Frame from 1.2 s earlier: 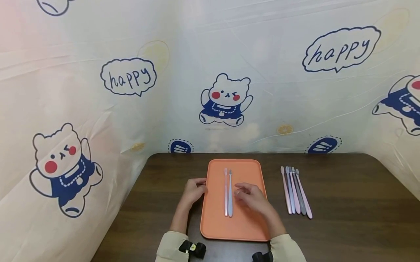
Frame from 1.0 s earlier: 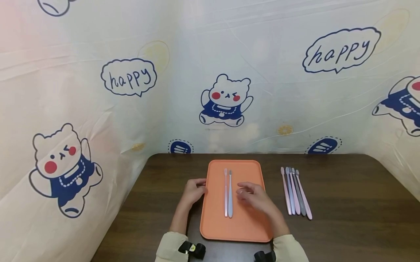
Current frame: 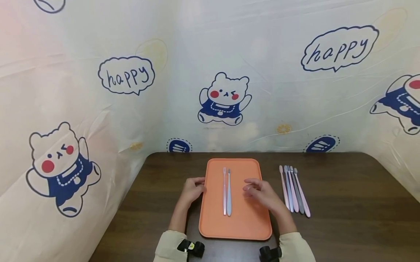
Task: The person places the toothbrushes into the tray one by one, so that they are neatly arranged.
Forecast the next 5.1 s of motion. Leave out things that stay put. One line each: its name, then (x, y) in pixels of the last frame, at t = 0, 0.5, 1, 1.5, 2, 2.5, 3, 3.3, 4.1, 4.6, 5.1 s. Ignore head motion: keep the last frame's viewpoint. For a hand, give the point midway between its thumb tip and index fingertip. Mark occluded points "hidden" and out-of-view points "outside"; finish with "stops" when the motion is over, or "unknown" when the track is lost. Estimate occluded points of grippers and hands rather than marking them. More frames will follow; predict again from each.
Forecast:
right hand: (240, 186) (245, 184) (257, 182) (266, 182) (279, 180) (293, 183) (300, 189) (299, 190) stops

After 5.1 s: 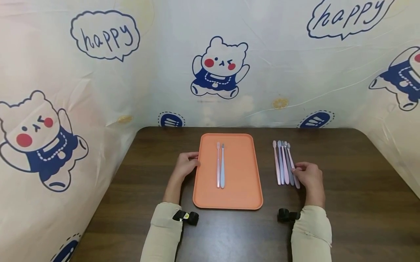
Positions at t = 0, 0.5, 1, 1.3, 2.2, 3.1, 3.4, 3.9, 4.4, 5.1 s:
light pink toothbrush: (293, 166) (294, 166) (292, 166) (294, 167) (294, 168) (293, 165) (291, 162) (286, 161) (279, 159) (277, 158)
right hand: (290, 169) (291, 170) (289, 172) (290, 172) (289, 172) (287, 168) (285, 165) (280, 163) (273, 162) (271, 162)

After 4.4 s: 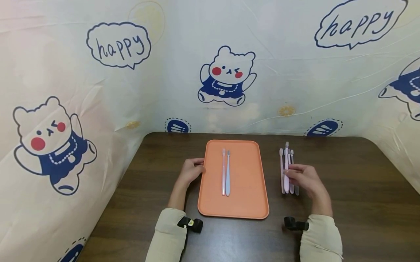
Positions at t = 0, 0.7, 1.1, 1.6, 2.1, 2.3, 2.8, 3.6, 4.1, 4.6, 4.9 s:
light pink toothbrush: (287, 167) (285, 165) (280, 165) (268, 164) (263, 161) (261, 161) (256, 161) (247, 164) (241, 168) (237, 171) (237, 171)
right hand: (280, 170) (278, 169) (274, 169) (262, 168) (256, 163) (254, 163) (250, 163) (241, 166) (235, 170) (231, 173) (231, 173)

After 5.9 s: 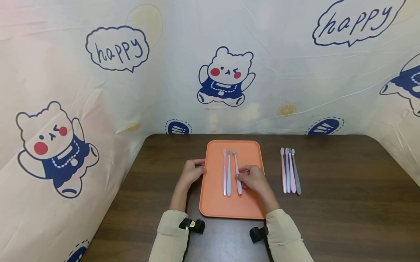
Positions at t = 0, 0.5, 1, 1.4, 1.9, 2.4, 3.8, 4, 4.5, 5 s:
right hand: (232, 174) (231, 175) (232, 175) (233, 175) (236, 174) (242, 170) (262, 163) (269, 161) (282, 161) (293, 166)

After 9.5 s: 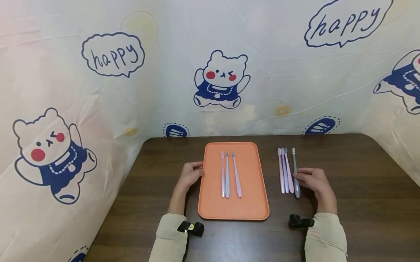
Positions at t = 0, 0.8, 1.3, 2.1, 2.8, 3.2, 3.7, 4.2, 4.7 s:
gray toothbrush: (295, 173) (295, 172) (292, 170) (284, 170) (279, 169) (275, 169) (272, 169) (269, 168) (266, 168)
right hand: (290, 174) (290, 172) (286, 171) (279, 170) (274, 170) (270, 170) (267, 169) (264, 169) (260, 168)

